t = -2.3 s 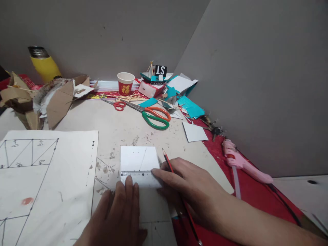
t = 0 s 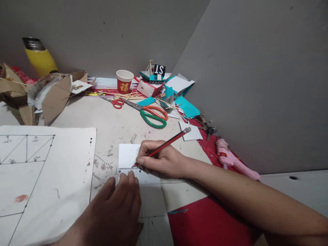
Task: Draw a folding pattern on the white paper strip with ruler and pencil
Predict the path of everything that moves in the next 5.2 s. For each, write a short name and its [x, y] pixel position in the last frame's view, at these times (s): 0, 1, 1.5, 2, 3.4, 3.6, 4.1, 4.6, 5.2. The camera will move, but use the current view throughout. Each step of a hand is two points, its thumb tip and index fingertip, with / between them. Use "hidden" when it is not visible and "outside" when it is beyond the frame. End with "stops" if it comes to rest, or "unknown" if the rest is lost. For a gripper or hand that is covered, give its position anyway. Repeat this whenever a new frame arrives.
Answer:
red and black pencil: [161, 148] [193, 187] [194, 197] [209, 199] [171, 195] stops
clear plastic ruler: [151, 177] [151, 177] [153, 178] [164, 174] [139, 202] [136, 202] [138, 201] [136, 201] [141, 196]
left hand: [142, 212]/[139, 187] [142, 213]/[136, 186] [142, 214]/[137, 183] [136, 214]/[135, 192] [125, 185]/[128, 172] [126, 201]/[129, 169] [127, 199]/[129, 164] [123, 191]/[127, 160] [130, 191]/[126, 163]
right hand: [134, 163]/[142, 164] [161, 172]/[153, 168] [176, 189]/[163, 174] [188, 189]/[177, 170] [156, 187]/[148, 168] [155, 187]/[146, 169] stops

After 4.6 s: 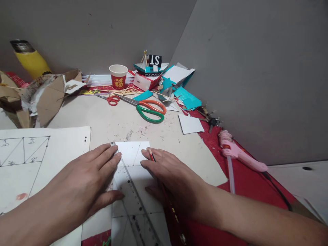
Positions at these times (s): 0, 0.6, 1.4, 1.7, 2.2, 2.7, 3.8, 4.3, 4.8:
red and black pencil: [166, 193] [165, 192] [162, 187] [162, 186] [165, 192] stops
clear plastic ruler: [131, 197] [135, 192] [131, 189] [132, 188] [135, 193] stops
left hand: [119, 188]/[122, 157] [124, 187]/[121, 160] [120, 189]/[121, 161] [122, 189]/[121, 160] [126, 189]/[127, 161] [123, 186]/[122, 161] [124, 187]/[123, 161] [122, 183]/[123, 161] [123, 182]/[123, 160]

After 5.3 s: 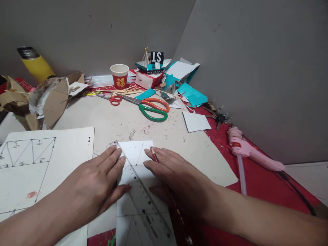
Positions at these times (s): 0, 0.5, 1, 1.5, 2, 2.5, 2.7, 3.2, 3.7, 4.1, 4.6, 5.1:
red and black pencil: [170, 194] [170, 194] [171, 195] [180, 142] [149, 138] [149, 137] [149, 138] [147, 138] [148, 138] [150, 137] stops
right hand: [154, 181]/[145, 168] [155, 182]/[145, 168] [155, 183]/[144, 166] [139, 145]/[134, 147] [126, 144]/[127, 145] [125, 143]/[126, 146] [125, 143]/[126, 146] [125, 143]/[125, 146] [127, 145]/[127, 148] [129, 146]/[129, 150] [132, 150]/[130, 150] [133, 153]/[133, 154]

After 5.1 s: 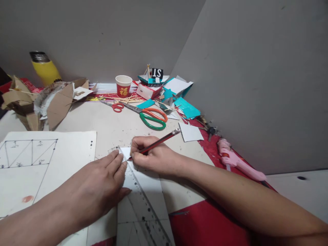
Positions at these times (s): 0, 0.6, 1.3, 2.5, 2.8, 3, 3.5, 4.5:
red and black pencil: [154, 145] [155, 147] [157, 150] [159, 146] [159, 147] [159, 147] [158, 149] [224, 129]
left hand: [126, 184]/[127, 164] [125, 182]/[127, 164] [126, 182]/[127, 165] [125, 185]/[123, 167] [123, 184]/[122, 168] [125, 183]/[122, 168] [124, 184]/[122, 169] [124, 188]/[121, 174]
right hand: [136, 158]/[136, 158] [136, 161]/[140, 162] [139, 166]/[145, 166] [139, 163]/[141, 164] [141, 164]/[141, 164] [141, 164]/[141, 164] [141, 165]/[142, 166] [166, 122]/[165, 129]

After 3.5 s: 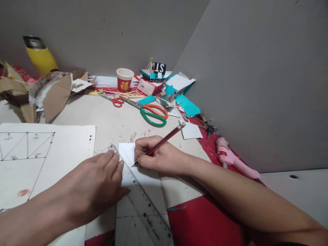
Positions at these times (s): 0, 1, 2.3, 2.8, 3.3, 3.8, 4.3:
red and black pencil: [159, 145] [231, 126] [183, 204] [192, 183] [203, 164] [202, 165] [193, 191]
clear plastic ruler: [136, 193] [136, 194] [157, 192] [163, 178] [178, 149] [179, 154] [163, 180]
left hand: [123, 179]/[121, 164] [123, 183]/[120, 170] [130, 187]/[121, 198] [135, 184]/[133, 193] [113, 139]/[110, 147] [118, 146]/[116, 140] [122, 147]/[119, 141]
right hand: [141, 161]/[143, 162] [170, 117]/[168, 125] [170, 192]/[157, 180] [176, 173]/[165, 163] [184, 155]/[177, 142] [184, 157]/[176, 146] [175, 180]/[161, 170]

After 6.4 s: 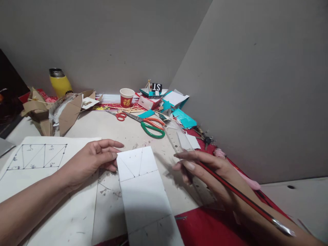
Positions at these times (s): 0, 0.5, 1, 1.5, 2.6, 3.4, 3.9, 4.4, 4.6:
red and black pencil: [231, 188] [192, 166] [209, 158] [205, 155] hidden [193, 170] [203, 166] [194, 174] [189, 179]
clear plastic ruler: [187, 161] [160, 171] [180, 154] [179, 155] hidden [170, 172] [175, 170] [171, 177] [166, 180]
white paper strip with pencil lines: [146, 200] [130, 215] [135, 187] [136, 189] hidden [110, 138] [116, 141] stops
left hand: [124, 154]/[124, 148] [126, 150]/[125, 145] [132, 174]/[135, 159] unknown
right hand: [185, 161]/[172, 159] [155, 164]/[152, 157] [167, 150]/[165, 143] [166, 149]/[164, 143] unknown

